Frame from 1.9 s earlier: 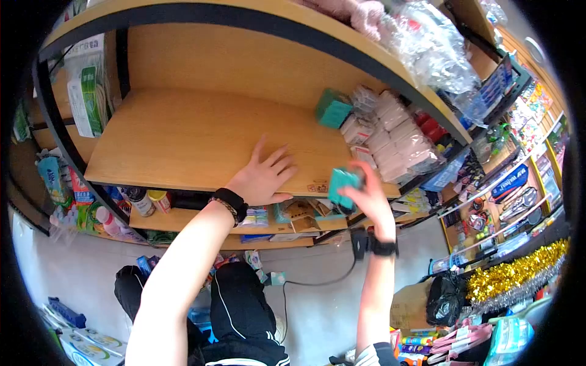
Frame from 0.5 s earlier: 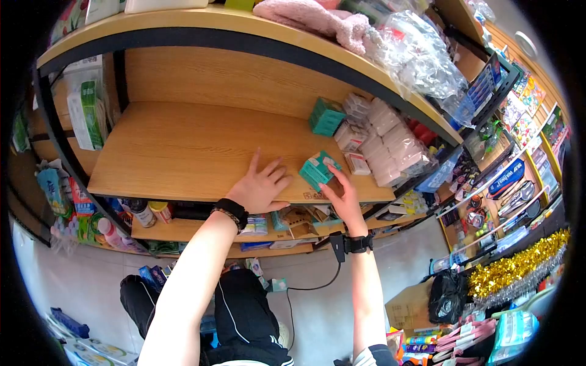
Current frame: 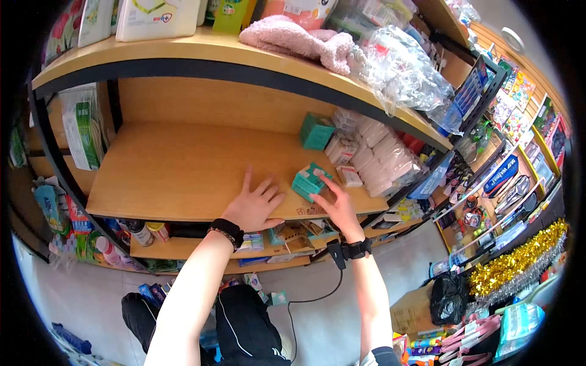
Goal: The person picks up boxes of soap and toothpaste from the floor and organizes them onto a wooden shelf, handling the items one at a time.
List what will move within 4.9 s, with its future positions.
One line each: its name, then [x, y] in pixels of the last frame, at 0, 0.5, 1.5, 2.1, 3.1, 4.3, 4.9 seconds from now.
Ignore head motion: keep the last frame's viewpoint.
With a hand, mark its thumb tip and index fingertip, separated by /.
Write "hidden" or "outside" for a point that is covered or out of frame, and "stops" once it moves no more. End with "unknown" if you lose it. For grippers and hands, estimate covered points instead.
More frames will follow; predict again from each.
bunch of teal boxes: [311, 182] [321, 124] [323, 120] hidden hidden [324, 118] [324, 118]
bunch of teal boxes: [279, 298] [279, 298] [279, 298] [279, 298] [299, 299] [325, 186] [324, 185]
right hand: [314, 196]/[321, 177] [323, 121]/[336, 115] [320, 119]/[345, 106] [290, 298]/[303, 288] [292, 302]/[306, 298] [326, 199]/[337, 184] [322, 195]/[335, 182]

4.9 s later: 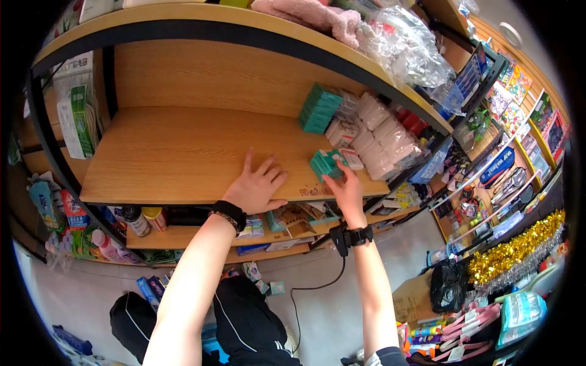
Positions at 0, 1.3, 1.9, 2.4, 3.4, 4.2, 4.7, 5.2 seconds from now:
bunch of teal boxes: [328, 165] [315, 132] [318, 136] stops
bunch of teal boxes: [277, 287] [277, 287] [277, 287] [277, 287] [292, 291] [337, 129] [322, 119] [322, 122]
right hand: [326, 176]/[338, 162] [314, 143]/[328, 127] [321, 144]/[333, 127] [290, 285]/[301, 272] [286, 291]/[294, 290] [335, 139]/[355, 112] [316, 124]/[341, 109] [318, 126]/[337, 114]

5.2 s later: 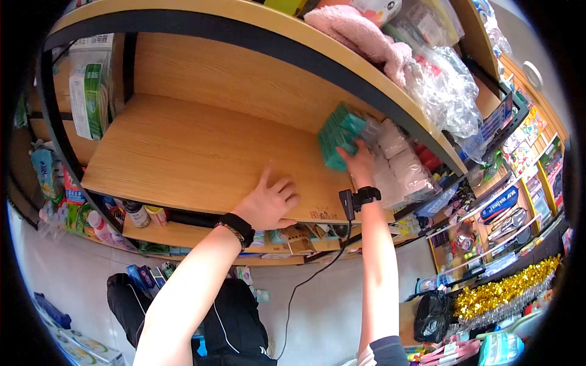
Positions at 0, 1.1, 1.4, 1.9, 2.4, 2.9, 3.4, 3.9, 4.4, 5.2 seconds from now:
bunch of teal boxes: [262, 296] [262, 296] [262, 296] [261, 293] [264, 302] [306, 296] [374, 167] [354, 134] stops
left hand: [295, 221]/[294, 196] [289, 218]/[302, 196] [283, 217]/[296, 197] [287, 220]/[297, 199] [291, 220]/[298, 199] [290, 220]/[297, 194] [297, 224]/[296, 196] stops
right hand: [338, 148]/[358, 138] [292, 297]/[301, 289] [258, 303]/[276, 297] [252, 298]/[270, 293] [261, 303]/[264, 304] [302, 300]/[305, 295] [370, 177]/[384, 163] [350, 134]/[358, 132] [348, 133]/[358, 129] [346, 132]/[366, 124]

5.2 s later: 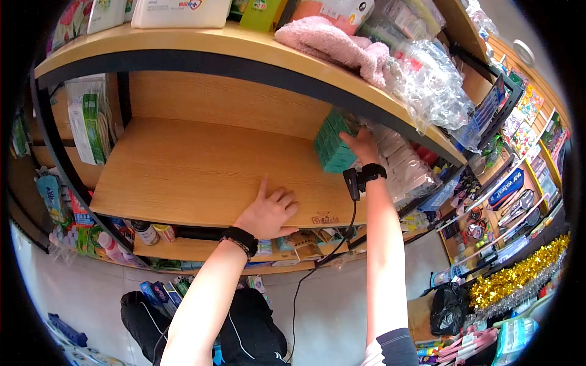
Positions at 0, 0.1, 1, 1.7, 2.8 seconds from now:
bunch of teal boxes: [347, 136] [346, 137] hidden hidden [344, 175]
stack of assorted soap boxes: [255, 283] [255, 283] [255, 283] hidden [291, 294]
right hand: [340, 135]/[360, 125] [341, 133]/[362, 123] [277, 300]/[288, 293] [249, 288]/[265, 278] [283, 303]/[296, 289]

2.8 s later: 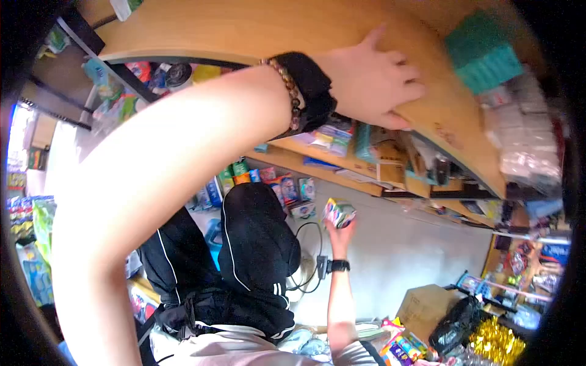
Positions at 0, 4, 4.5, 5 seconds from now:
stack of assorted soap boxes: [340, 213] hidden [436, 31] [436, 31]

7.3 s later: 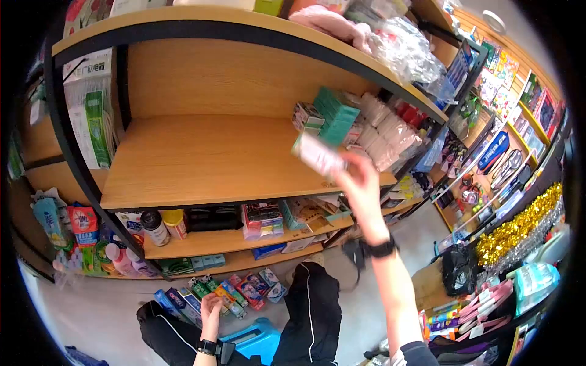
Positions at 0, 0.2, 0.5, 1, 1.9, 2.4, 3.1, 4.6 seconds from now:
green and white soap box: [319, 155] [313, 113] [304, 103] [301, 104] [295, 105] [245, 314] [248, 322] [300, 109]
left hand: [219, 303]/[216, 295] [226, 302]/[224, 296] [222, 305]/[220, 298] [226, 305]/[226, 299] [230, 308]/[231, 299] [244, 325]/[231, 304] [245, 329]/[228, 305] [218, 295]/[217, 288]
right hand: [332, 175]/[340, 158] [319, 119]/[328, 111] [308, 110]/[318, 102] [309, 109]/[317, 103] [311, 117]/[317, 115] [258, 323]/[256, 294] [278, 323]/[271, 309] [313, 118]/[320, 109]

